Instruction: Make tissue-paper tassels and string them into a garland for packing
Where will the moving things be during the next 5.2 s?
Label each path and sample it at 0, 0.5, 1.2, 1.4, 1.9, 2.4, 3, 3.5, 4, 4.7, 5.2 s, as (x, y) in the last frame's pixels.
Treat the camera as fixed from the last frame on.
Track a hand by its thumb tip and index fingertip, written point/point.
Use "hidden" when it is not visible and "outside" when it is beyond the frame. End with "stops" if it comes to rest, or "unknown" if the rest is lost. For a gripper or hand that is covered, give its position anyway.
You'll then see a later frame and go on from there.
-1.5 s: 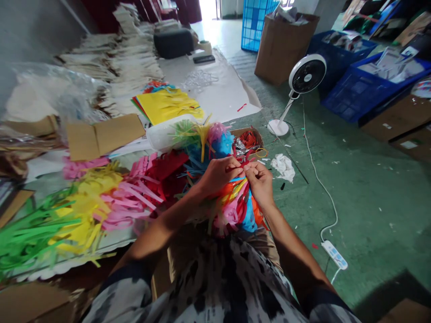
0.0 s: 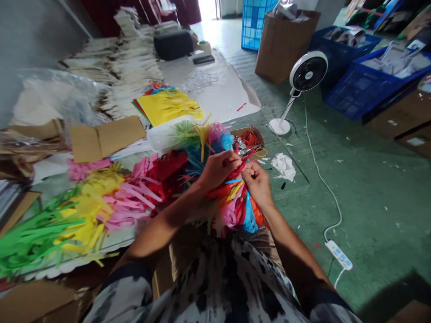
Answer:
multicolored tassel garland bunch: (238, 205) (238, 204) (232, 200) (231, 201) (230, 200) (231, 201) (235, 202) stops
red tissue tassel: (229, 179) (228, 178) (215, 175) (215, 175) (212, 173) (213, 174) hidden hidden hidden hidden hidden
pink tissue tassel: (215, 135) (215, 135) (215, 135) (213, 133) (214, 138) (213, 151) (229, 154) (230, 158) (231, 153) (232, 158) (231, 158)
left hand: (239, 162)/(239, 164) (241, 163)/(241, 162) (206, 154)/(212, 156) (217, 152)/(217, 155) (206, 117)/(205, 121) (217, 141)/(217, 139) (239, 166)/(234, 167) (236, 167)/(237, 164) (239, 169)/(238, 170) (238, 167)/(235, 166) (235, 160)/(232, 161)

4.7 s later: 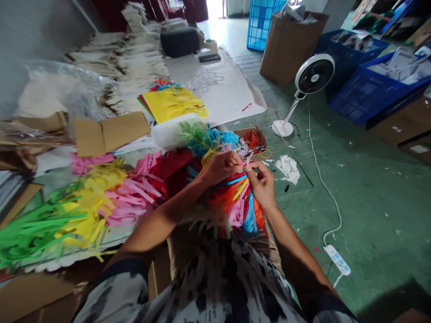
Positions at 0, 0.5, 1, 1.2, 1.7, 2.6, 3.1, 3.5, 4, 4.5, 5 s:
multicolored tassel garland bunch: (239, 205) (238, 205) (238, 205) (238, 205) (239, 206) (239, 205) (232, 199) (233, 200) (233, 200) (233, 201) (237, 200)
pink tissue tassel: (236, 158) (235, 158) (236, 158) (238, 162) (238, 161) (237, 163) (227, 165) (226, 161) (227, 162) (224, 163) hidden
yellow tissue tassel: (209, 157) (209, 157) (209, 157) (209, 157) (209, 157) (209, 157) (209, 157) (198, 157) (166, 129) (132, 112) (233, 160)
left hand: (242, 168)/(239, 166) (240, 160)/(237, 161) (238, 161)/(235, 160) (239, 168)/(238, 168) (245, 164)/(244, 166) (241, 163)/(243, 164) (191, 167)/(200, 170) (194, 166)/(194, 167) (151, 122)/(141, 117) (146, 106)/(141, 104) (247, 161)/(244, 157)

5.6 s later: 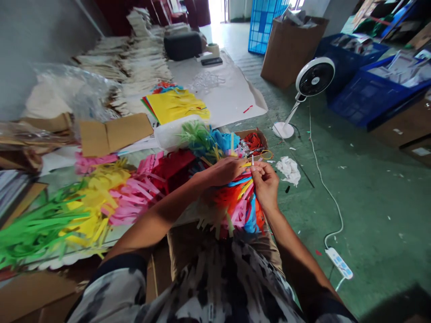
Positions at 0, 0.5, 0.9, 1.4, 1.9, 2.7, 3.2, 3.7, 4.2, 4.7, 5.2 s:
yellow tissue tassel: (239, 165) (239, 165) (239, 166) (236, 166) (236, 166) (238, 171) (217, 178) (214, 176) (216, 179) (232, 179) (230, 178)
green tissue tassel: (195, 136) (195, 136) (195, 136) (195, 136) (195, 136) (195, 136) (195, 136) (199, 137) (209, 158) (201, 159) (207, 161)
left hand: (245, 168)/(247, 171) (245, 169)/(246, 168) (246, 168)/(244, 167) (246, 161)/(238, 161) (244, 165)/(242, 168) (244, 159)/(244, 159) (219, 154)/(214, 161) (198, 141)/(203, 143) (208, 161)/(213, 161) (235, 171)/(237, 171) (239, 167)/(238, 169)
right hand: (252, 168)/(252, 165) (250, 168)/(249, 167) (249, 168)/(246, 169) (249, 168)/(248, 172) (249, 168)/(246, 172) (245, 169)/(247, 165) (246, 170)/(245, 172) stops

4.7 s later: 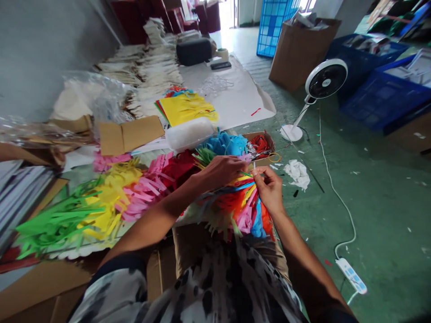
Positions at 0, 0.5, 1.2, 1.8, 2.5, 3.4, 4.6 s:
multicolored tassel garland bunch: (243, 205) (244, 204) (244, 204) (244, 205) (244, 206) (244, 206) (267, 286)
green tissue tassel: (210, 160) (215, 163) (219, 164) (219, 163) (218, 165) (218, 166) hidden
white string: (255, 166) (255, 166) (254, 166) (249, 169) (247, 172) (247, 166) (266, 208)
left hand: (242, 173)/(244, 173) (247, 169)/(246, 171) (245, 168)/(244, 165) (242, 168)/(237, 170) (244, 168)/(243, 173) (248, 166)/(249, 166) (274, 261)/(273, 241)
right hand: (254, 172)/(252, 174) (253, 172)/(252, 173) (252, 172)/(251, 174) (249, 172)/(249, 177) (248, 173)/(247, 177) (250, 172)/(249, 170) (268, 215)/(262, 217)

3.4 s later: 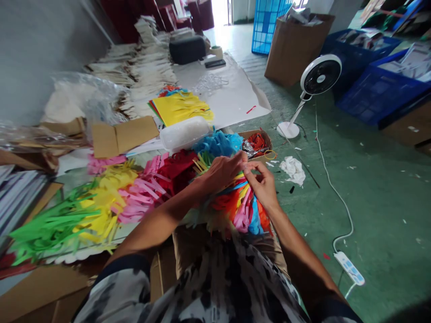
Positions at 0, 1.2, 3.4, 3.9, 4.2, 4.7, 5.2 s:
multicolored tassel garland bunch: (240, 204) (263, 282) hidden hidden hidden (188, 298) (201, 272)
white string: (242, 164) (260, 205) (223, 301) (203, 290) (191, 237) hidden hidden
left hand: (244, 164)/(245, 164) (269, 257)/(269, 238) unknown
right hand: (245, 169)/(245, 167) (262, 211)/(256, 214) (361, 225)/(361, 226) (338, 204)/(336, 218) (310, 220)/(308, 219) (213, 274)/(208, 241) (218, 243)/(221, 236)

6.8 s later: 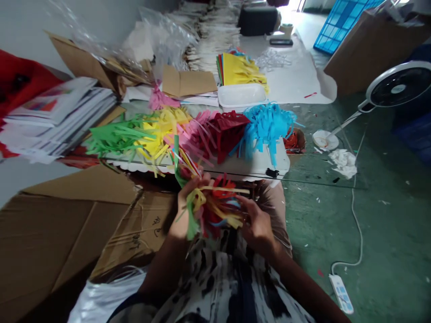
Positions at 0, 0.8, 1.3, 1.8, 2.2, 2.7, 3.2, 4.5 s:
multicolored tassel garland bunch: (205, 202) (225, 205) (210, 205) (213, 205) (215, 205) (204, 191) (205, 194) (218, 192)
white string: hidden (249, 185) (238, 193) (234, 203) (242, 200) (231, 180) (227, 209) hidden
left hand: (207, 186)/(212, 181) (241, 206)/(239, 196) (227, 205)/(227, 195) unknown
right hand: (237, 216)/(234, 199) (257, 185)/(253, 182) (240, 207)/(234, 207) (246, 203)/(248, 212) (249, 210)/(254, 212) (243, 194)/(245, 204) (233, 217)/(235, 222) (249, 173)/(246, 184)

